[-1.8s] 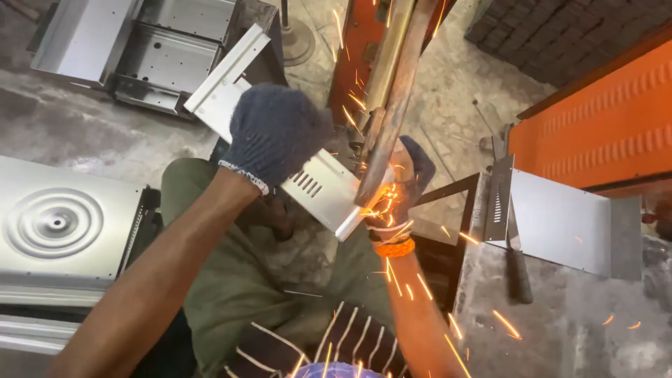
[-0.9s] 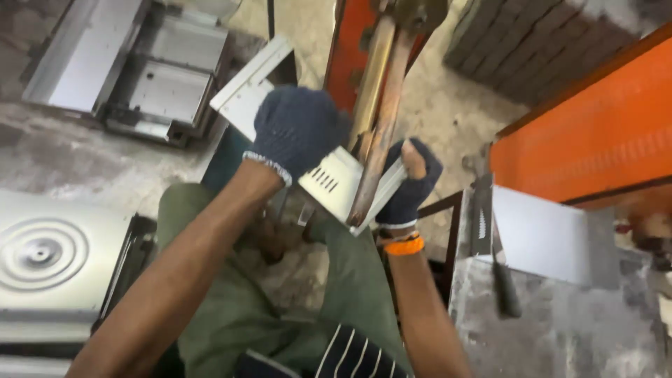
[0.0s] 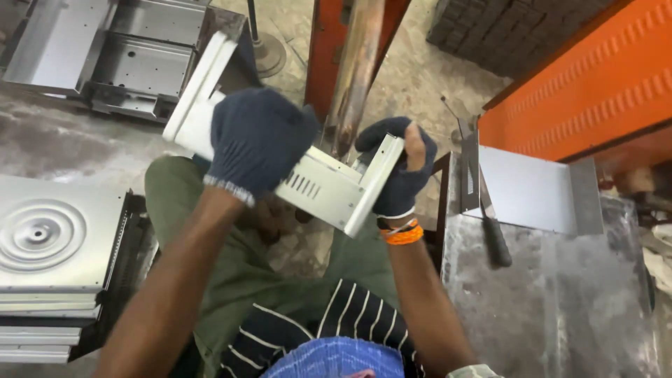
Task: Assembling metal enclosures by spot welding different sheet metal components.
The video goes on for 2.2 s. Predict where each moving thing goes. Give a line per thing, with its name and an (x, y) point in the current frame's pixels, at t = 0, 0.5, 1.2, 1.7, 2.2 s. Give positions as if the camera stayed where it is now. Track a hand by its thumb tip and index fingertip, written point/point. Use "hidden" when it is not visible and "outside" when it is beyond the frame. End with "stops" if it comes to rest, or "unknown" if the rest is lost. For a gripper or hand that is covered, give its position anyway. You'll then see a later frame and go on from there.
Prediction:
welded sheet metal enclosure: (289, 163) outside (624, 349) (535, 281) (535, 281)
vented metal panel with embossed rings: (44, 236) (44, 236) (44, 236) (44, 236) outside
left hand: (312, 110)/(286, 140) (526, 374)/(497, 363) (535, 347)/(532, 334) (226, 228)/(228, 224) (75, 279)/(36, 298)
right hand: (413, 125)/(377, 141) (671, 315)/(605, 319) (556, 296)/(571, 319) (343, 225)/(347, 213) (186, 278)/(170, 259)

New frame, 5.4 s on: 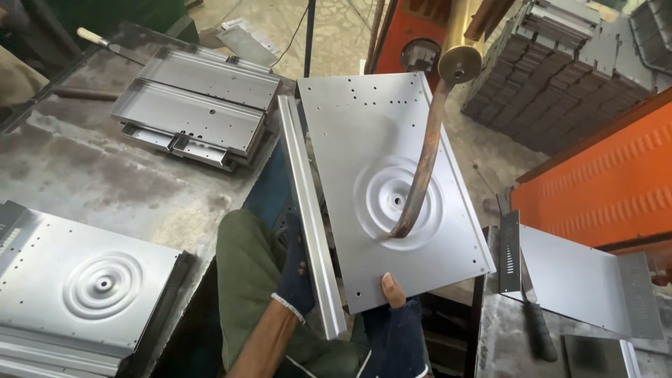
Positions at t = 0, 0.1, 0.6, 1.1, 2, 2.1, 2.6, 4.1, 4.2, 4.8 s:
vented metal panel with embossed rings: (388, 184) (390, 189) (385, 186) (385, 169) (423, 164) (438, 152) (445, 146) (399, 183) (401, 191) (448, 192)
narrow flanged metal side panel: (312, 215) (310, 210) (306, 203) (308, 177) (344, 163) (360, 154) (368, 153) (348, 228) (351, 236) (422, 261)
left hand: (295, 230)/(319, 236) (292, 221)/(320, 230) (290, 213)/(317, 226) (299, 200)/(329, 202) (366, 199)/(363, 155) (376, 180)/(364, 137) (386, 175)/(366, 134) (407, 272)/(349, 243) (412, 274)/(346, 242) (335, 181)/(334, 157)
right hand: (390, 335)/(384, 319) (390, 298)/(383, 286) (390, 277)/(382, 268) (379, 269)/(374, 261) (467, 238)/(465, 224) (478, 224)/(472, 211) (492, 204)/(489, 189) (465, 253)/(460, 237) (460, 256)/(454, 240) (530, 242)/(521, 235)

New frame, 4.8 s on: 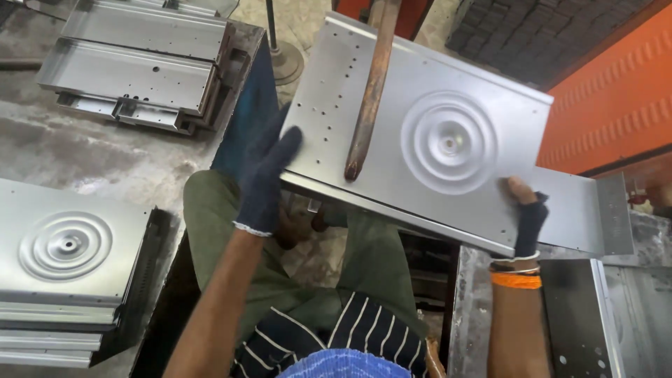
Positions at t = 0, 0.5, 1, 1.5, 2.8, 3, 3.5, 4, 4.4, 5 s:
vented metal panel with embossed rings: (415, 136) (449, 134) (456, 130) (461, 125) (457, 116) (451, 118) (430, 117) (383, 110) (353, 120) (313, 113)
narrow flanged metal side panel: (394, 215) (429, 219) (440, 217) (446, 208) (447, 204) (442, 205) (425, 199) (373, 195) (344, 206) (303, 196)
left hand: (293, 136)/(293, 108) (329, 149)/(318, 114) (334, 148)/(325, 117) (368, 197)/(327, 121) (376, 205)/(328, 127) (373, 211)/(324, 132) (350, 203)/(303, 130) (307, 192)/(259, 125) (286, 193)/(231, 124) (177, 181)/(173, 139)
right hand: (514, 184)/(506, 177) (550, 174)/(538, 167) (557, 168)/(544, 160) (565, 158)/(547, 144) (580, 155)/(569, 151) (560, 147)/(548, 149) (540, 137)/(520, 135) (493, 136)/(479, 136) (464, 141)/(449, 133) (422, 134)/(408, 121)

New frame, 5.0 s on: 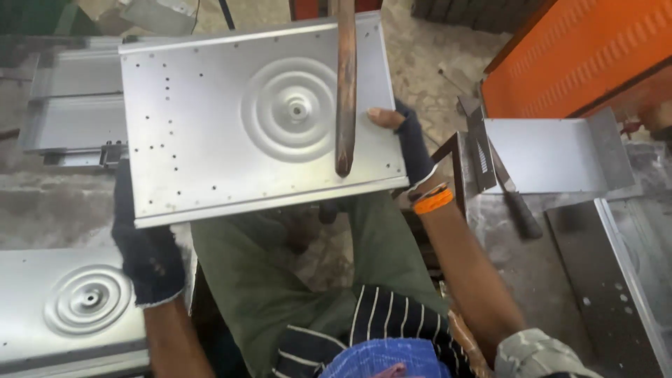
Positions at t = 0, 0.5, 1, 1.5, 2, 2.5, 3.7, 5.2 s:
vented metal panel with embossed rings: (262, 119) (249, 122) (269, 121) (230, 117) (255, 115) (388, 130) (380, 151) (382, 136)
narrow flanged metal side panel: (273, 203) (263, 207) (280, 208) (239, 205) (260, 200) (377, 202) (309, 181) (307, 154)
left hand: (141, 217)/(131, 175) (79, 245)/(116, 192) (111, 246)/(145, 214) (45, 241)/(90, 190) (161, 199)/(190, 172) (282, 171)/(291, 167) (292, 126)/(302, 131) (291, 98)/(298, 107)
right hand: (376, 115)/(363, 105) (370, 110)/(357, 99) (380, 117)/(364, 104) (355, 112)/(342, 101) (379, 117)/(368, 113) (460, 160)/(452, 147) (355, 113)/(382, 131) (358, 97)/(381, 114)

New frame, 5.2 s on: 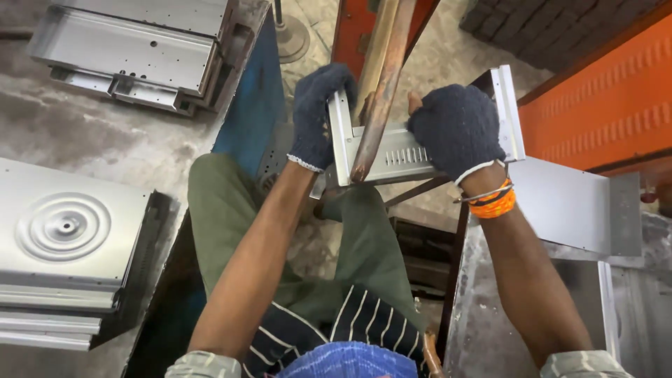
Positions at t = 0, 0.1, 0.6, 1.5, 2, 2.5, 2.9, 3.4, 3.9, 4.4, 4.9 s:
vented metal panel with embossed rings: (422, 145) (421, 143) (424, 151) (401, 245) (334, 246) (304, 151) (306, 134) (311, 135) (316, 129) (317, 118) (315, 115)
narrow flanged metal side panel: (340, 142) (340, 143) (339, 155) (325, 231) (385, 266) (372, 190) (373, 180) (374, 178) (378, 172) (382, 159) (378, 163)
left hand: (344, 80)/(347, 91) (347, 85)/(347, 94) (344, 100)/(343, 109) (239, 180)/(252, 169) (309, 177)/(283, 214) (334, 111)/(298, 139) (338, 99)/(314, 116) (340, 98)/(316, 116) (345, 94)/(319, 114) (350, 80)/(326, 96) (348, 86)/(322, 101)
right hand: (408, 98)/(425, 122) (408, 100)/(424, 126) (406, 107)/(423, 128) (496, 178)/(480, 216) (463, 206)/(440, 193) (399, 122)/(378, 133) (405, 113)/(381, 117) (404, 114)/(390, 125) (410, 112)/(401, 126) (412, 99)/(398, 122) (407, 109)/(399, 130)

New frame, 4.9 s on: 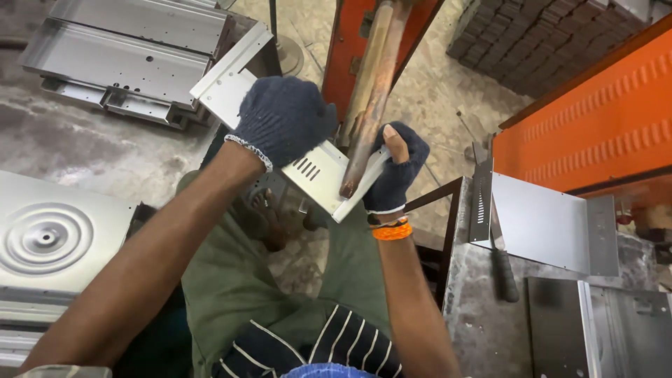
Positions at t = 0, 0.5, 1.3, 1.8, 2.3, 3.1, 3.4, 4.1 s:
vented metal panel with embossed rings: (292, 142) (300, 171) (657, 317) (668, 355) (638, 360) stops
narrow flanged metal side panel: (361, 184) (382, 203) outside outside hidden hidden hidden hidden
vented metal panel with embossed rings: (47, 238) (47, 238) (47, 238) (47, 238) (47, 238) outside (59, 302) (549, 171)
left hand: (332, 109)/(307, 123) (338, 132)/(308, 153) outside (543, 356)/(537, 330) (264, 227)/(261, 220) (44, 275)/(11, 281) outside (443, 313)/(437, 284)
right hand: (389, 131)/(383, 151) (418, 137)/(388, 158) outside outside (272, 255)/(276, 247) (151, 290)/(107, 229) (164, 322)/(153, 275) (469, 307)/(442, 289)

